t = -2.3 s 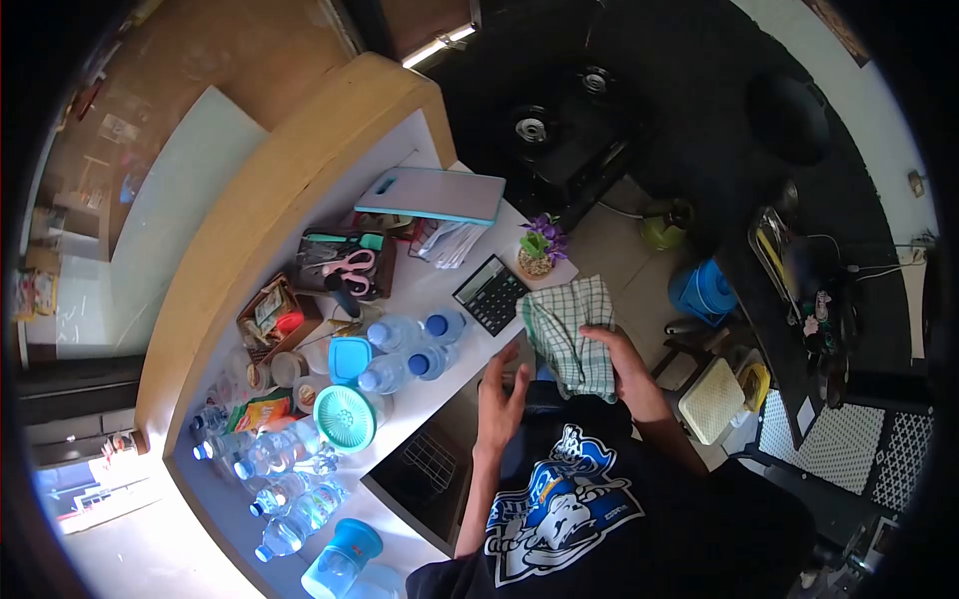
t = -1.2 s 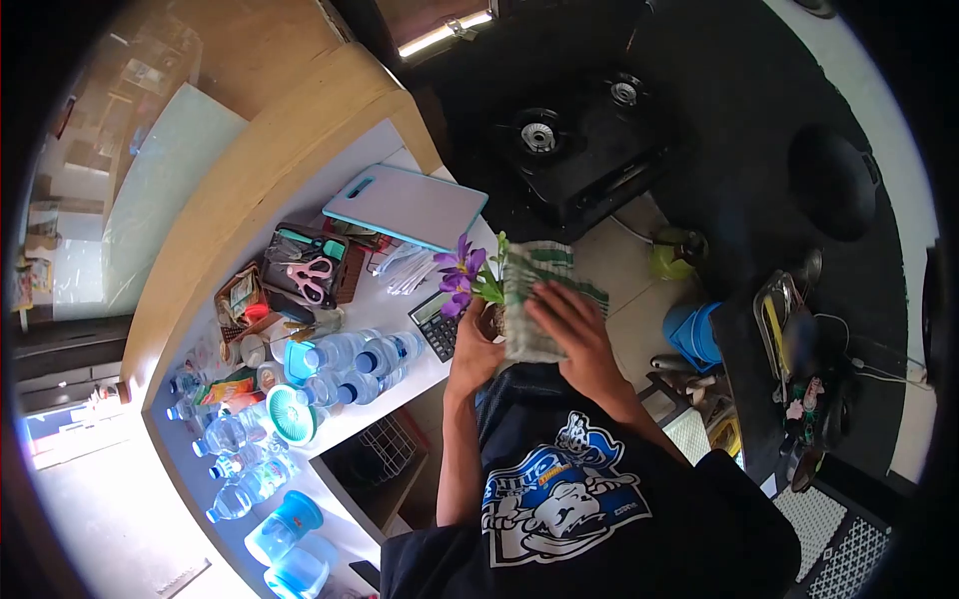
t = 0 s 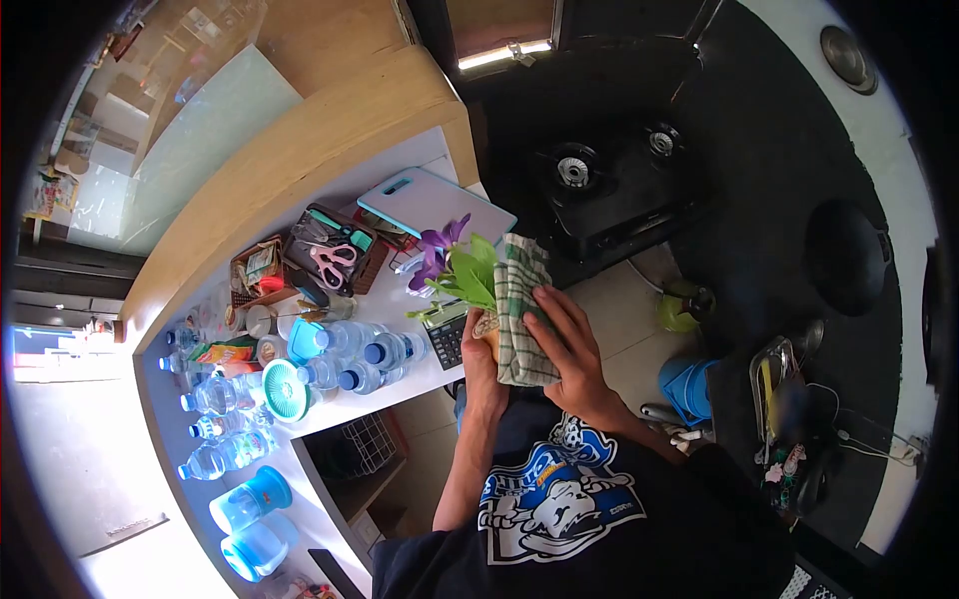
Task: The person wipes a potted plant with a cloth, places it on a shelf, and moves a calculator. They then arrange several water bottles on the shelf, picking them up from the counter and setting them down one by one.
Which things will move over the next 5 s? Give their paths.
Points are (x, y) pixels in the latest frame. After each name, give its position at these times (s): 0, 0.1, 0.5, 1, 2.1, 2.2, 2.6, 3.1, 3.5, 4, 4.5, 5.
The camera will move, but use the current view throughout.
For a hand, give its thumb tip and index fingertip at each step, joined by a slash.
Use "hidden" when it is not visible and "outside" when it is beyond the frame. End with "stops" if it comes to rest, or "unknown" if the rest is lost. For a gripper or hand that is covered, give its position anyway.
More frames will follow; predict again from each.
green and white checkered cloth: (523, 310) (523, 302) (513, 303) (504, 302) (514, 290) (527, 298) (510, 324) (540, 361) (518, 314) (510, 302) (518, 300) (518, 300)
small potted plant with purple flowers: (470, 292) (473, 285) (466, 292) (458, 298) (472, 317) (463, 322) (460, 350) (488, 354) (457, 362) (441, 371) (428, 352) (409, 230)
left hand: (454, 336)/(487, 297) (463, 323)/(492, 294) (483, 324)/(487, 289) (481, 322)/(485, 293) (469, 319)/(503, 290) (486, 328)/(503, 300) (522, 370)/(458, 302) (513, 373)/(475, 329) (497, 376)/(455, 343) (483, 385)/(423, 343) (480, 395)/(437, 339) (455, 273)/(393, 229)
right hand: (550, 354)/(526, 311) (549, 347)/(528, 298) (542, 344)/(523, 295) (533, 340)/(511, 292) (518, 357)/(512, 295) (509, 377)/(498, 315) (520, 335)/(495, 297) (524, 321)/(501, 333) (525, 294)/(527, 285) (508, 281)/(521, 263) (459, 396)/(466, 331) (437, 282)/(446, 208)

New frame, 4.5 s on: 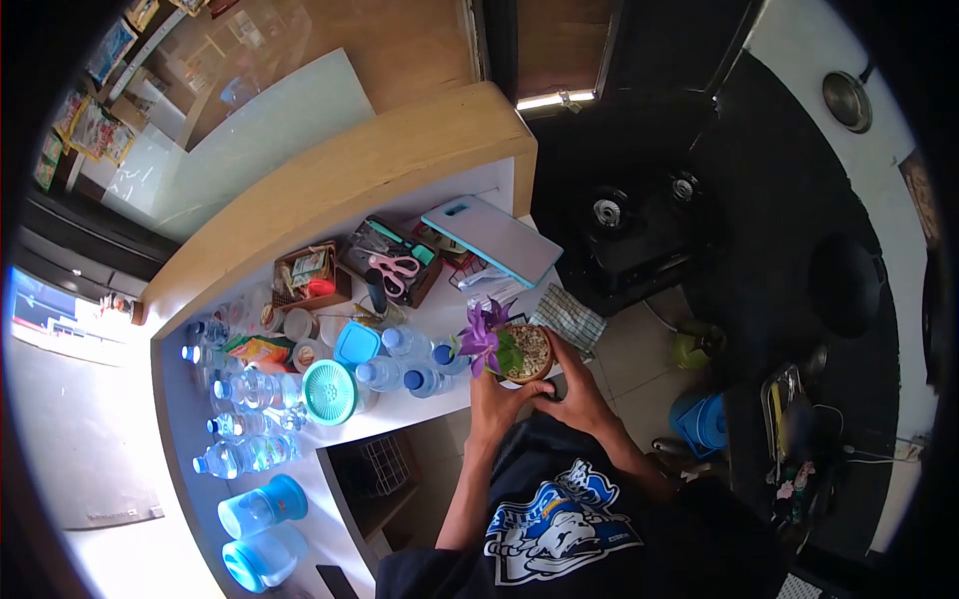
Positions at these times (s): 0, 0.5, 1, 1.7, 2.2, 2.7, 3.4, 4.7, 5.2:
small potted plant with purple flowers: (511, 347) (508, 236) (465, 96) (457, 85) stops
black calculator: (510, 338) (510, 338) (510, 338) (510, 338) (510, 338) (506, 347) (516, 349) (360, 147) (365, 145)
left hand: (556, 388)/(518, 338) (544, 277)/(490, 236) (486, 120)/(454, 105) (472, 112)/(441, 99) (520, 300)/(514, 292) (493, 381)/(480, 372) (499, 384)/(494, 377) (334, 177)/(335, 173) (341, 172)/(340, 169)
right hand: (531, 392)/(547, 330) (527, 284)/(541, 221) (483, 117)/(488, 84) (468, 112)/(484, 76) (550, 197)/(557, 177) (538, 359)/(539, 347) (554, 352)/(551, 346) (401, 147)/(401, 138) (406, 146)/(403, 137)

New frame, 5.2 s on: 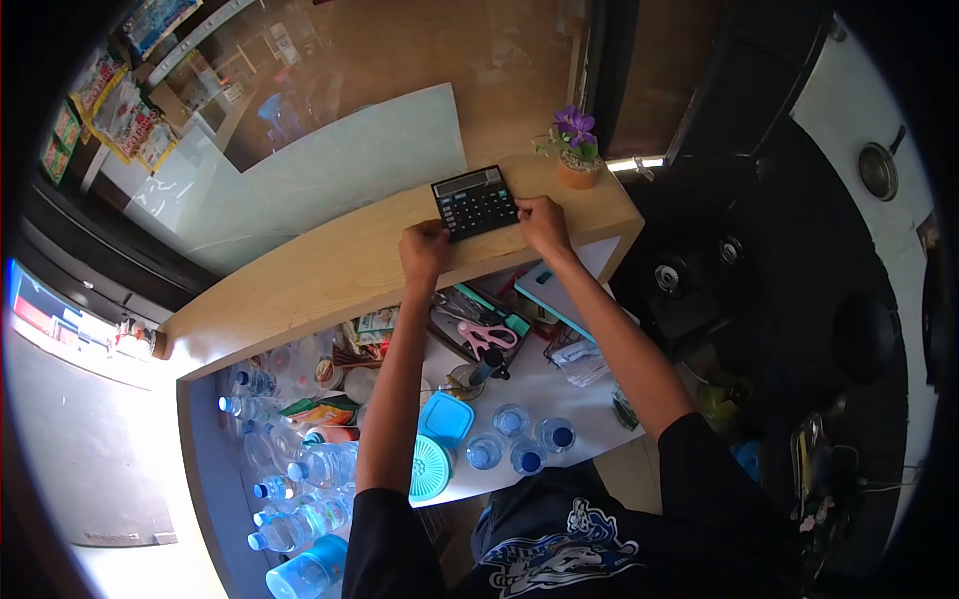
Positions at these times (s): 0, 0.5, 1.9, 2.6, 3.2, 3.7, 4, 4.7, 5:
water bottle with dark blue cap and red label: (527, 457) (527, 457) (530, 465) (474, 487) (294, 257) (301, 252) (312, 251) (338, 210) (345, 202)
water bottle with dark blue cap and red label: (556, 434) (556, 434) (562, 441) (549, 423) (350, 231) (347, 227) (356, 223) (349, 161) (327, 160)
left hand: (445, 231)/(440, 226) (433, 260)/(434, 254) (545, 471)/(515, 453) (504, 492)/(444, 468) (322, 265)/(294, 246) (327, 258)/(298, 248) (342, 279)/(311, 262) (364, 248)/(335, 227) (370, 243)/(342, 221)
right hand: (521, 212)/(515, 201) (544, 243)/(546, 232) (555, 455)/(566, 422) (534, 461)/(565, 389) (340, 255)/(366, 212) (345, 252)/(365, 208) (381, 276)/(389, 234) (368, 213)/(378, 184) (375, 191)/(376, 191)

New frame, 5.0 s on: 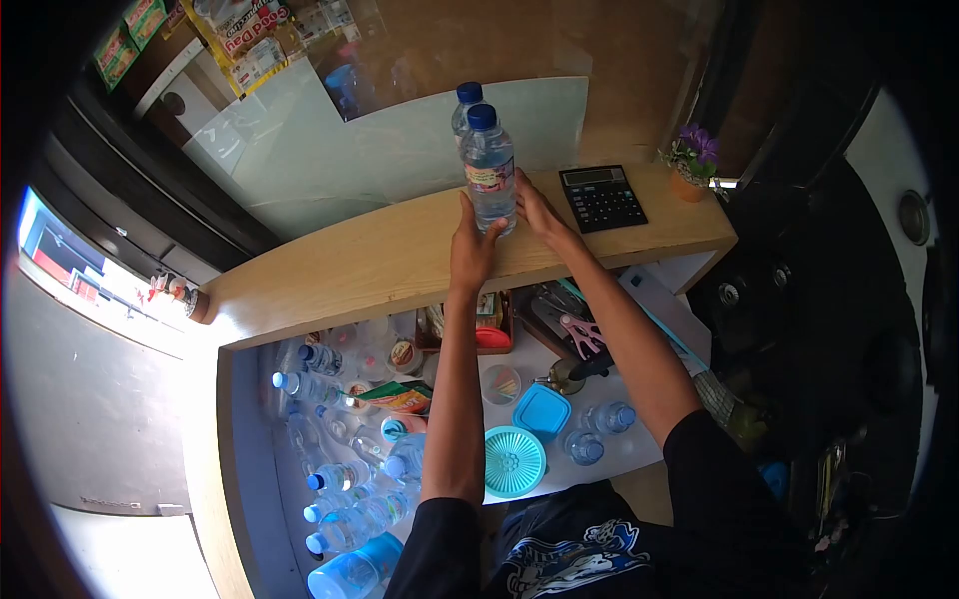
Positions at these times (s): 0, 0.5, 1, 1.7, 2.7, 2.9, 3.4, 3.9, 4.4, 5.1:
clear water bottle with light blue cap: (583, 446) (583, 446) (583, 446) (583, 446) (584, 446) (591, 447) (538, 380) (390, 210) (403, 190) (416, 161)
clear water bottle with light blue cap: (610, 418) (610, 418) (610, 418) (610, 418) (613, 419) (627, 423) (623, 371) (454, 223) (442, 214) (443, 195)
left hand: (503, 219)/(467, 191) (503, 219)/(468, 185) (483, 205)/(448, 189) (570, 472)/(555, 452) (596, 454)/(572, 437) (604, 456)/(579, 440) (564, 434)/(518, 370) (407, 230)/(385, 205) (414, 205)/(400, 190) (421, 228)/(417, 210)
right hand: (520, 165)/(505, 168) (521, 173)/(507, 181) (521, 181)/(516, 176) (653, 387)/(654, 363) (603, 436)/(615, 404) (614, 441)/(629, 407) (586, 406)/(622, 342) (438, 243)/(480, 205) (429, 241)/(466, 196) (448, 258)/(475, 236)

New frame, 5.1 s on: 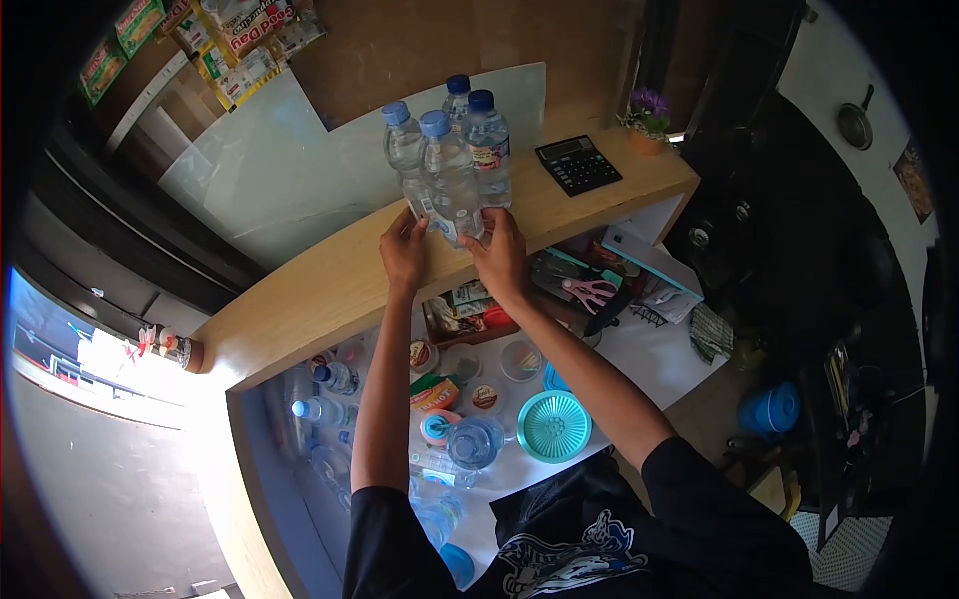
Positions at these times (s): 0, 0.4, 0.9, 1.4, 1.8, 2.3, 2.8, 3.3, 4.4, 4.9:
Aqua water bottle with dark blue cap: (336, 377) (336, 377) (336, 377) (336, 377) (336, 377) (336, 377) (336, 377) (336, 377) (338, 382) (292, 392)
left hand: (423, 219)/(414, 204) (427, 211)/(416, 194) (427, 211)/(417, 198) (421, 215)/(416, 200) (429, 251)/(422, 236) (365, 401)/(351, 372) (490, 595)/(483, 581) (279, 487)/(281, 472) (343, 396)/(319, 381) (302, 407)/(267, 388)
right hand: (460, 237)/(482, 212) (454, 234)/(472, 215) (450, 227)/(474, 217) (458, 231)/(472, 219) (467, 243)/(472, 226) (474, 247)/(470, 229) (481, 416)/(466, 407) (365, 491)/(351, 470) (339, 392)/(339, 367) (294, 412)/(295, 369)

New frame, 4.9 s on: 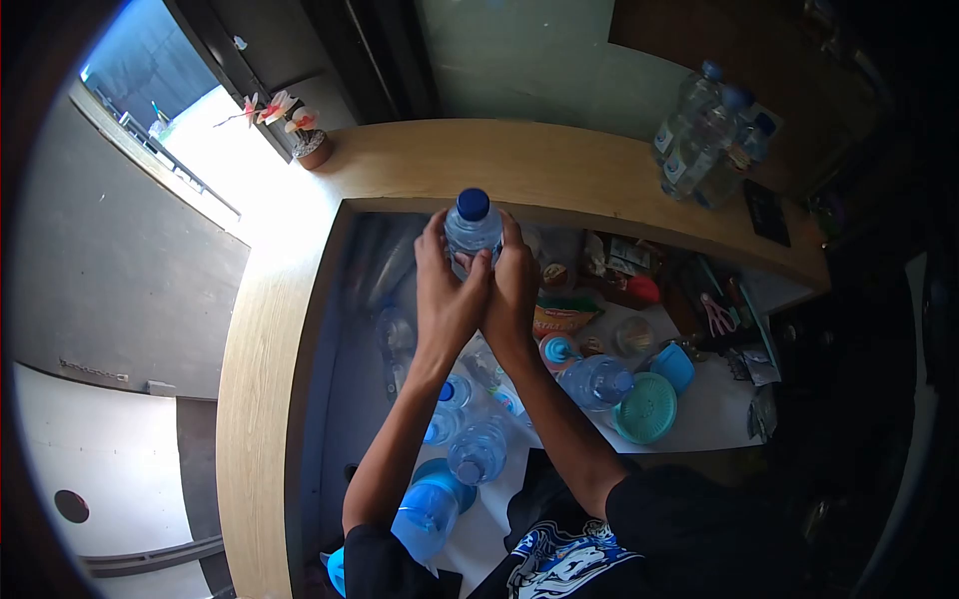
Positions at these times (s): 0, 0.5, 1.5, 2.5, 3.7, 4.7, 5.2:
Aqua water bottle with dark blue cap: (474, 234) (638, 123) (649, 148) (641, 107) hidden hidden hidden
clear water bottle with dark blue cap: (454, 391) (454, 391) (454, 391) (454, 391) (454, 391) (446, 380) (599, 255)
left hand: (482, 254)/(447, 213) (658, 145)/(605, 89) (643, 186)/(628, 162) (638, 137)/(618, 119) (409, 449)/(394, 435) (445, 414)/(418, 376) (574, 323)/(564, 239)
right hand: (466, 256)/(497, 213) (644, 143)/(665, 114) (648, 221)/(675, 190) (625, 184)/(654, 153) (603, 375)/(599, 335) (454, 400)/(452, 354) (592, 329)/(630, 237)

